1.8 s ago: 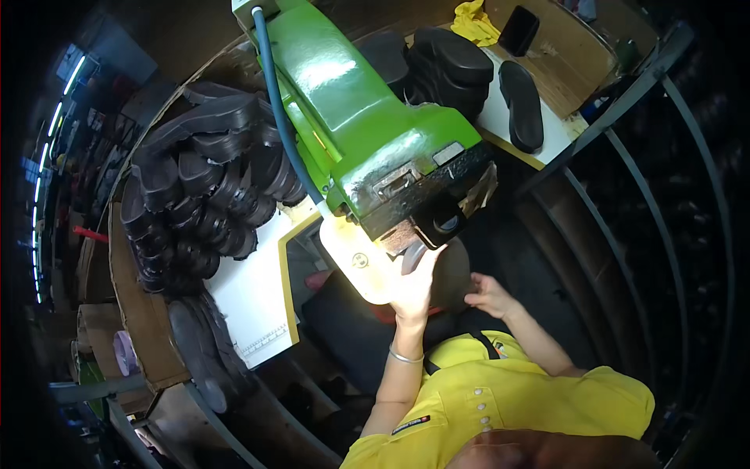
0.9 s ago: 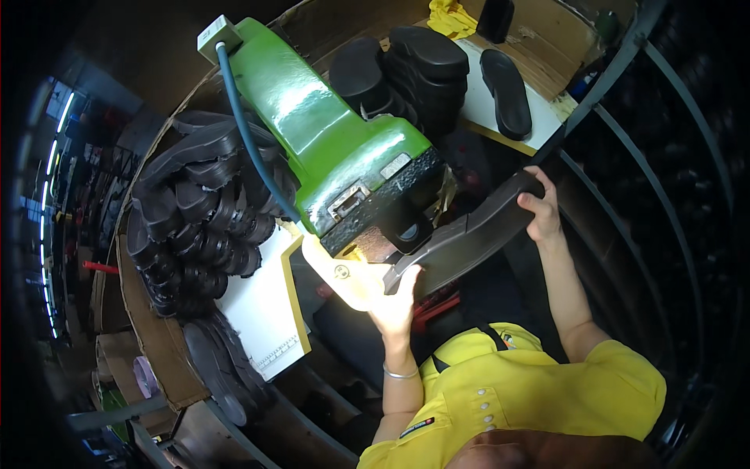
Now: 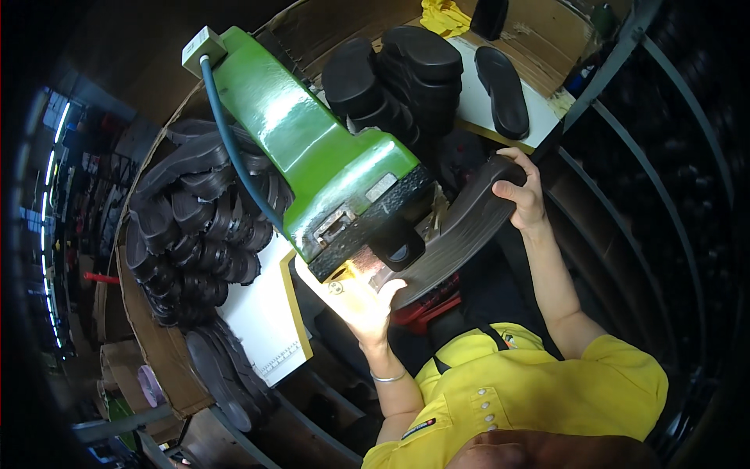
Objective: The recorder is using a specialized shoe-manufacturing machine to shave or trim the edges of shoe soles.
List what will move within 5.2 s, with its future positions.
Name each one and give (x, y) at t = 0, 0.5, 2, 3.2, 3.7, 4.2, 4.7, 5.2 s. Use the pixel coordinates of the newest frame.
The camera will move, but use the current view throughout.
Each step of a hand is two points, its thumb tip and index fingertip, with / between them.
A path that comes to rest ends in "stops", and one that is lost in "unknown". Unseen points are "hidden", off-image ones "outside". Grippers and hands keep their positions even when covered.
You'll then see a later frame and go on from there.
dark rubber shoe sole: (461, 231) (462, 228) (446, 247) (448, 234) (417, 265) (401, 286) (391, 300) (404, 298)
left hand: (398, 276)/(370, 270) (414, 262)/(381, 265) (394, 276)/(367, 279) (409, 257)/(377, 261) (401, 290)/(364, 279) (367, 287)/(352, 284) (386, 318)/(361, 322) (417, 285)/(399, 282)
right hand: (493, 188)/(494, 159) (500, 205)/(503, 162) (475, 214)/(479, 185) (491, 183)/(489, 146) (449, 222)/(450, 185) (434, 231)/(437, 205) (399, 281)/(415, 238) (428, 264)/(429, 235)

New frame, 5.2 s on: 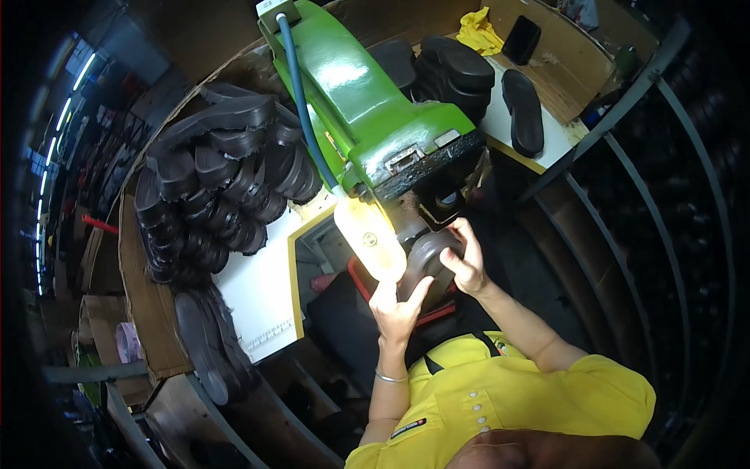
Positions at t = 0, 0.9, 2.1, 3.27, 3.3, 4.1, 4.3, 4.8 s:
dark rubber shoe sole: (424, 270) (475, 276) (521, 102) (502, 108) stops
dark rubber shoe sole: hidden hidden hidden (449, 283) (447, 284) (477, 236) (489, 216) (477, 225)
left hand: (422, 277)/(405, 272) (435, 291)/(415, 272) (244, 323)/(221, 321) (437, 254)/(425, 242) (434, 254)/(421, 243) (414, 281)/(389, 263) (435, 264)/(412, 245) (404, 277)/(378, 255)
right hand: (439, 254)/(443, 229) (476, 268)/(472, 235) (513, 124)/(529, 127) (460, 322)/(452, 303) (462, 323)/(455, 303) (525, 184)/(522, 172) (536, 163)/(534, 151) (510, 166)/(513, 150)

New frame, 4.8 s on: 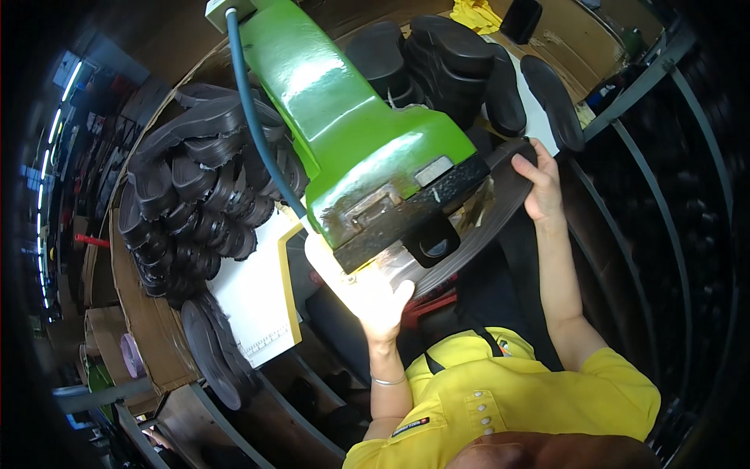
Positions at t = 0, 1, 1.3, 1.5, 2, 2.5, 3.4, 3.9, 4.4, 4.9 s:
dark rubber shoe sole: (478, 225) (493, 228) (489, 232) (476, 233) (454, 245) (439, 256) (436, 258) (427, 261) (417, 279) (423, 276)
left hand: (400, 281)/(372, 259) (409, 276)/(411, 271) (397, 277)/(402, 279) (384, 277)/(382, 267) (404, 273)/(381, 255) (373, 277)/(358, 257) (376, 285)/(356, 273) (424, 285)/(392, 267) (404, 285)/(382, 275) (408, 267)/(393, 260)
right hand: (514, 159)/(518, 141) (553, 167)/(559, 147) (552, 168)/(556, 148) (536, 167)/(540, 155) (505, 159)/(506, 149) (509, 195)/(516, 183) (494, 196)/(502, 180) (467, 222)/(478, 201) (449, 224)/(458, 201) (457, 214)/(466, 194)

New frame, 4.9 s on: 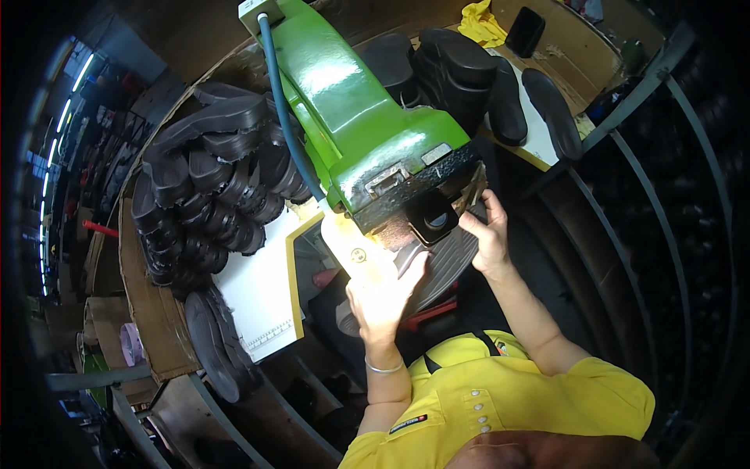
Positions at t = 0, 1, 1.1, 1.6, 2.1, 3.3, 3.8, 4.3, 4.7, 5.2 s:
dark rubber shoe sole: (424, 274) (418, 276) (419, 274) (408, 297) (450, 286) (483, 238) (443, 265) (448, 276) (444, 276) (469, 239)
left hand: (410, 266)/(395, 259) (407, 269)/(391, 264) (410, 259)/(392, 256) (391, 286)/(382, 282) (426, 262)/(417, 256) (423, 269)/(408, 254) (412, 287)/(393, 280) (445, 254)/(426, 251) (414, 256)/(402, 258) (413, 257)/(393, 264)
right hand: (457, 215)/(466, 197) (432, 252)/(443, 228) (436, 241)/(449, 222) (399, 266)/(411, 236) (466, 335)/(458, 318) (540, 214)/(547, 186) (488, 252)/(479, 223) (447, 303)/(435, 284) (472, 303)/(467, 283) (516, 229)/(526, 210)

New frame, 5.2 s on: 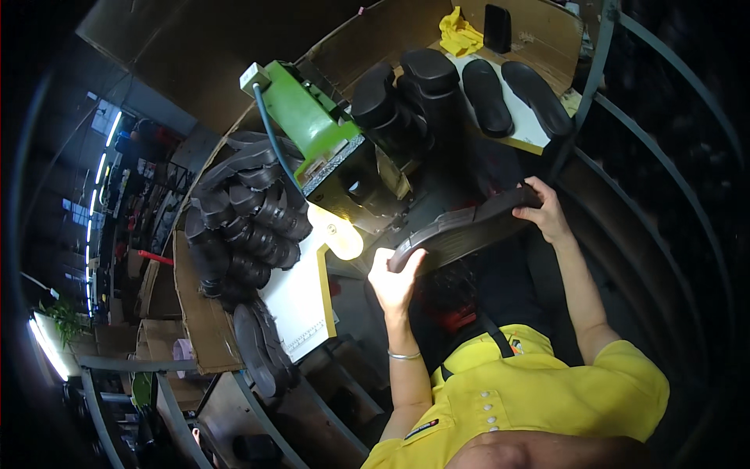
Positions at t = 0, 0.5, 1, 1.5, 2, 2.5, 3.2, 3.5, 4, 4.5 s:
dark rubber shoe sole: (466, 229) (444, 226) (466, 211) (462, 225) (471, 214) (459, 227) (459, 229) (461, 230) (470, 219) (469, 234)
left hand: (419, 253)/(402, 261) (405, 253)/(394, 263) (426, 236)/(411, 244) (412, 265)/(402, 253) (423, 257)/(410, 252) (413, 253)/(387, 246) (410, 253)/(387, 247) (407, 269)/(399, 255) (412, 265)/(413, 262) (395, 268)/(396, 261)
right hand: (512, 213)/(519, 194) (482, 188)/(480, 169) (502, 167)/(499, 145) (498, 191)/(496, 161) (508, 177)/(508, 148) (489, 173)/(486, 149) (485, 172)/(479, 150) (495, 185)/(494, 154) (502, 189)/(502, 153) (509, 191)/(507, 161)

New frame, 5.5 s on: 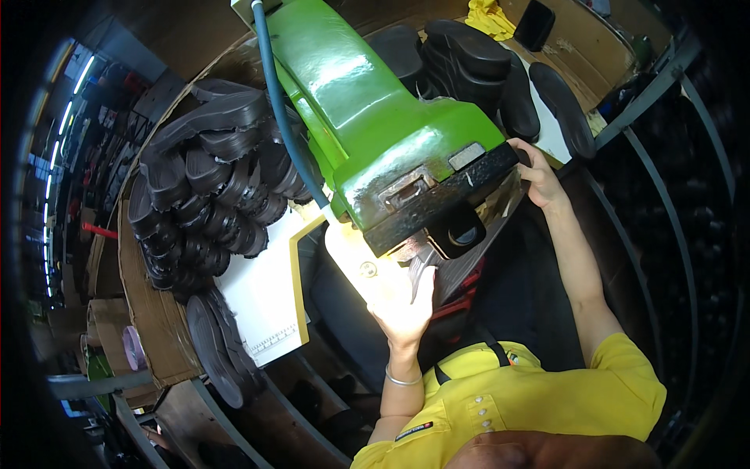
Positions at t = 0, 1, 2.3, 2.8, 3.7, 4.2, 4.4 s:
dark rubber shoe sole: (483, 232) (489, 226) (489, 230) (481, 247) (439, 268) (441, 272) (432, 276)
left hand: (421, 268)/(408, 272) (429, 263)/(417, 265) (437, 258)/(381, 235) (439, 257)/(406, 256) (405, 289)/(380, 284) (422, 271)/(388, 261) (393, 279)/(369, 270)
right hand: (511, 164)/(504, 146) (524, 167)/(515, 146) (525, 200)/(529, 165) (523, 223)/(527, 191) (473, 227)/(474, 197) (473, 223)/(474, 195) (459, 242)/(463, 215)

